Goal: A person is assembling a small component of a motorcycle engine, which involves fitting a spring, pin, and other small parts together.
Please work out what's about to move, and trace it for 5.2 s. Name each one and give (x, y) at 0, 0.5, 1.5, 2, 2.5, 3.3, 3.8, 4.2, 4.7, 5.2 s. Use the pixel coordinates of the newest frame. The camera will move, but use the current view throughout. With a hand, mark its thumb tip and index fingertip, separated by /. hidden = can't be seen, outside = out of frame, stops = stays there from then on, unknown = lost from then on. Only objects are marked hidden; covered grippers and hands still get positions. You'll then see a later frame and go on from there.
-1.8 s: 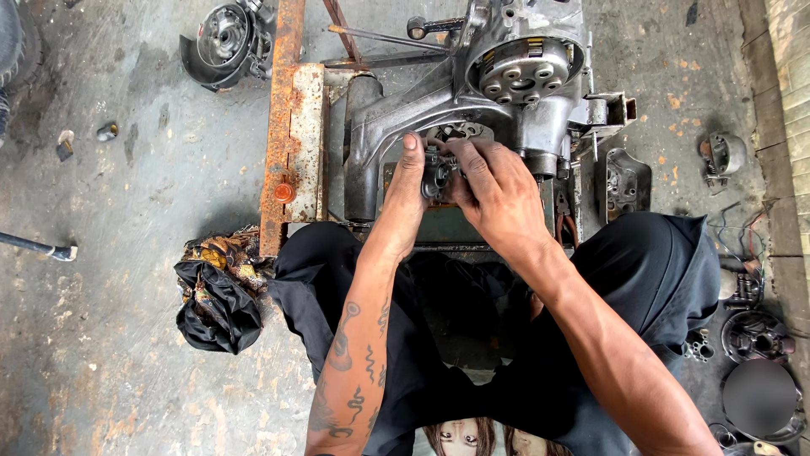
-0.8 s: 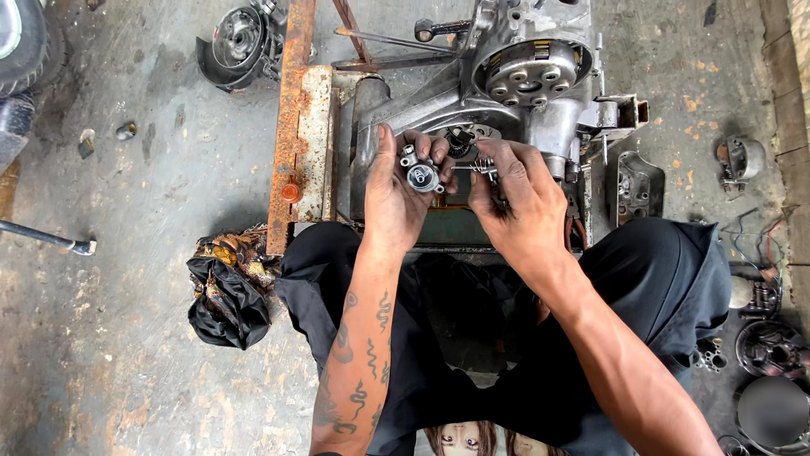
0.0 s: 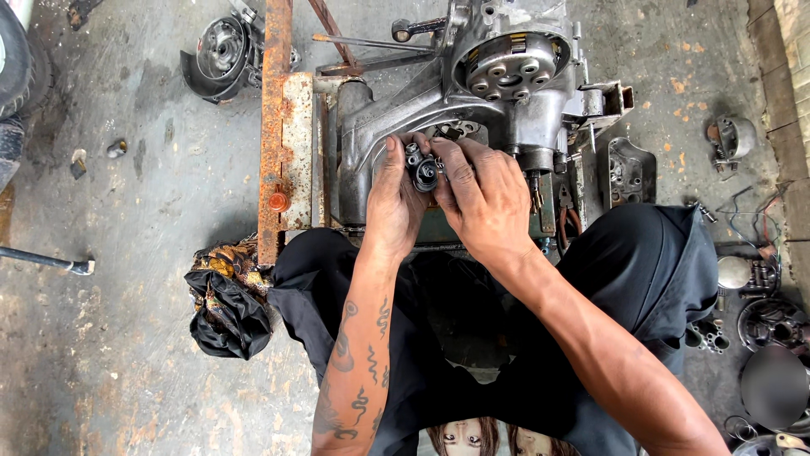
small cast-metal housing: (424, 171) (428, 165) (413, 165) (424, 165) (425, 167) (407, 164) (406, 166) (398, 163) (402, 161) (394, 154)
coil spring with thin pin: (440, 165) (440, 162) (457, 163) (445, 161) (460, 150) (428, 172) (427, 171) (432, 173) (444, 169) (456, 165)
left hand: (386, 137)/(422, 146) (409, 147)/(435, 148) (383, 139)/(405, 144) (398, 139)/(418, 142) (397, 138)/(415, 138) (373, 145)/(396, 148) (371, 160)/(389, 161) (361, 161)/(379, 162) (373, 164)/(390, 158) (363, 161)/(376, 148)
right hand: (442, 168)/(435, 141) (450, 167)/(442, 139) (452, 168)/(459, 139) (441, 161)/(443, 134) (453, 156)/(451, 123) (428, 176)/(425, 147) (428, 176)/(424, 145) (432, 180)/(428, 149) (421, 176)/(414, 144) (447, 168)/(449, 134)

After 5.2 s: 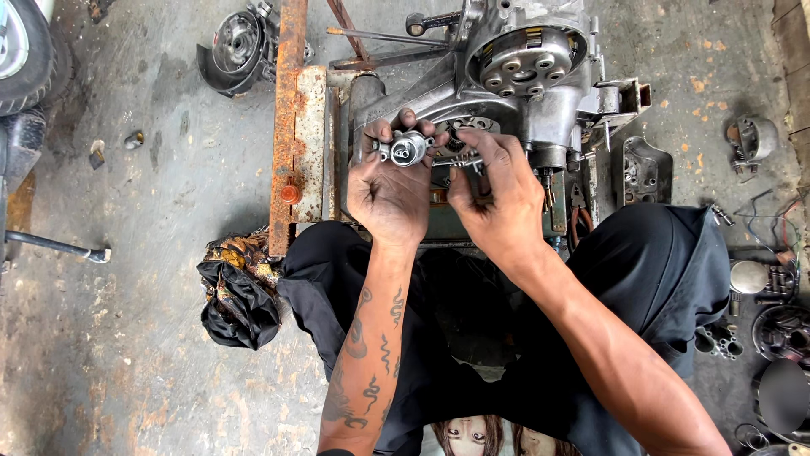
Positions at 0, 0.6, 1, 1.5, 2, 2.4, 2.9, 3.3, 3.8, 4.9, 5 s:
small cast-metal housing: (405, 151) (419, 154) (414, 167) (411, 160) (414, 175) (423, 169) (425, 166) (397, 177) (412, 184) (422, 181) (422, 183)
coil spring with thin pin: (467, 162) (472, 154) (484, 149) (482, 152) (460, 167) (464, 157) (454, 160) (470, 156) (472, 156) (448, 170) (448, 173)
left hand: (375, 157)/(388, 144) (389, 157)/(403, 139) (375, 143)/(409, 141) (375, 130)/(410, 124) (378, 128)/(409, 147) (386, 132)/(414, 145) (398, 127)/(419, 148) (365, 123)/(405, 149) (376, 130)/(426, 156) (398, 131)/(418, 166) (400, 132)/(424, 166)
right hand: (458, 166)/(461, 131) (460, 162)/(465, 126) (468, 158)/(476, 123) (468, 157)/(474, 124) (450, 172)/(454, 140) (454, 164)/(459, 131) (452, 167)/(439, 134) (463, 167)/(455, 131) (466, 162)/(460, 126) (447, 178)/(438, 145) (446, 179)/(433, 144)

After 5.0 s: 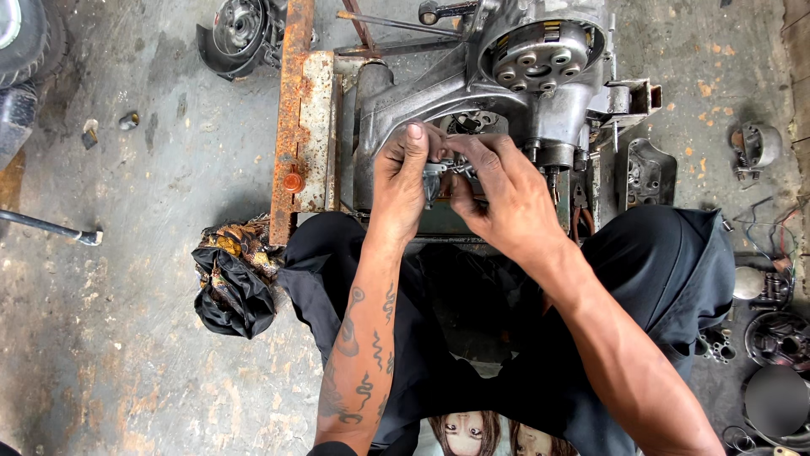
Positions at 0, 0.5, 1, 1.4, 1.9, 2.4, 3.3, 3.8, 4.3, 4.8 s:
small cast-metal housing: (433, 176) (420, 189) (425, 188) (419, 177) (428, 185) (450, 183) (396, 135) (394, 145) (376, 147) (366, 152)
coil spring with thin pin: (461, 167) (484, 165) (484, 157) (476, 161) (470, 173) (492, 156) hidden hidden hidden hidden
left hand: (413, 122)/(435, 159) (387, 124)/(419, 174) (388, 125)/(424, 169) (371, 124)/(413, 147) (392, 127)/(436, 148) (478, 152)/(479, 158) (379, 121)/(384, 121) (382, 127)/(385, 117) (358, 131)/(359, 119) (350, 127)/(352, 117)
right hand: (458, 173)/(447, 137) (475, 170)/(470, 135) (464, 170)/(477, 130) (475, 157)/(477, 147) (499, 158)/(480, 158) (510, 135)/(466, 149) (435, 216)/(434, 194) (443, 205)/(440, 192) (420, 176)/(428, 166) (414, 174)/(417, 161)

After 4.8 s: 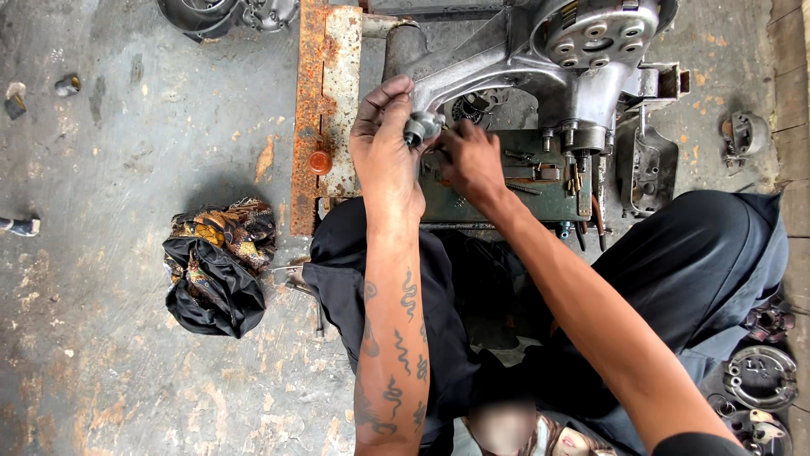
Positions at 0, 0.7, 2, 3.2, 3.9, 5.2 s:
small cast-metal housing: (421, 128) (512, 174) (536, 173) (534, 179) stops
small round metal washer: hidden (543, 119) (571, 125) (572, 125) (564, 133) (569, 118)
left hand: (406, 97)/(408, 85) (534, 114)/(537, 113) (570, 119)/(565, 121) (559, 126)/(566, 124) (556, 137)/(559, 139) (564, 127)/(565, 131)
right hand: (438, 155)/(441, 141) (550, 132)/(559, 133) (583, 124)/(582, 124) (590, 123)/(583, 127) (584, 123)/(573, 133) (570, 128)/(567, 130)

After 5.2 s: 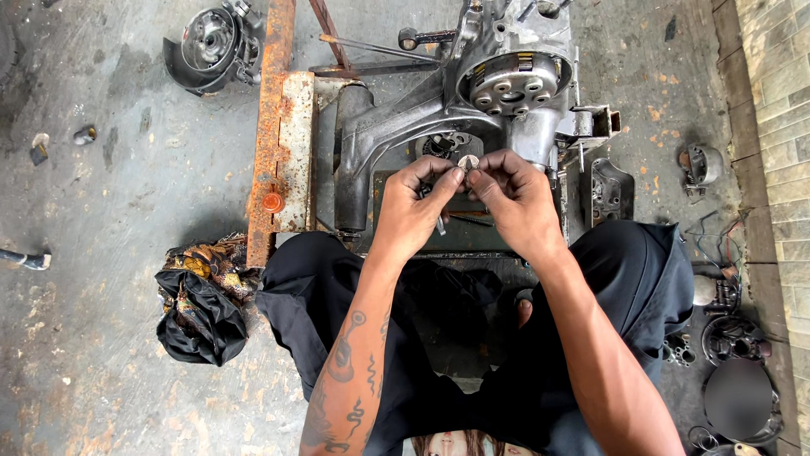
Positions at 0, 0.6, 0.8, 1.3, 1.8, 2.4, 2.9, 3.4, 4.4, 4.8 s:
right hand: (473, 173)/(473, 174) (475, 173)/(474, 176) (484, 160)/(475, 174) (475, 172)/(476, 174) (479, 165)/(473, 177) (478, 171)/(477, 176) (479, 168)/(475, 177) (480, 169)/(475, 174) (469, 179)/(473, 174) (473, 172)/(474, 162)

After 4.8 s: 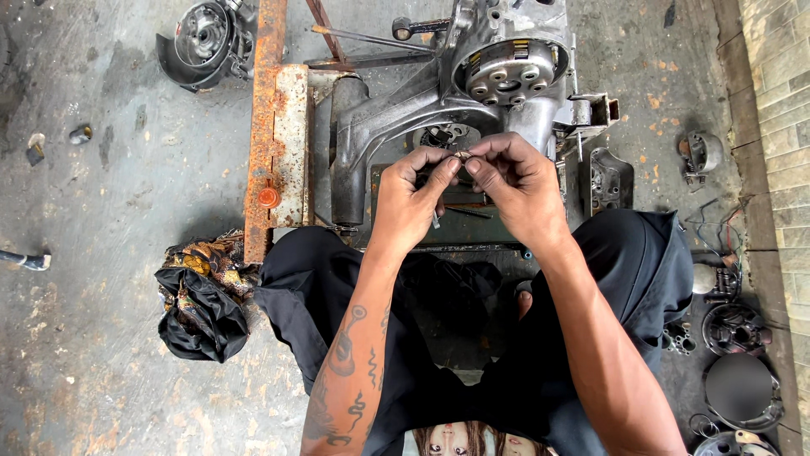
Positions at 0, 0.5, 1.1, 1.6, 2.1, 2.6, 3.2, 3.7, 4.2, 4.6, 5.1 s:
small cast-metal housing: (435, 218) (436, 214) (426, 182) (427, 181) (424, 177) (430, 181) (430, 179) (426, 183) (430, 180) (423, 180) (432, 183)
right hand: (470, 163)/(472, 153) (465, 163)/(472, 145) (466, 165)/(469, 167) (470, 162)/(471, 172) (472, 163)/(469, 173) (475, 157)/(471, 168) (481, 157)/(475, 167) (471, 166)/(470, 165) (476, 156)/(472, 172) (506, 139)/(497, 147) (482, 149)/(476, 160)

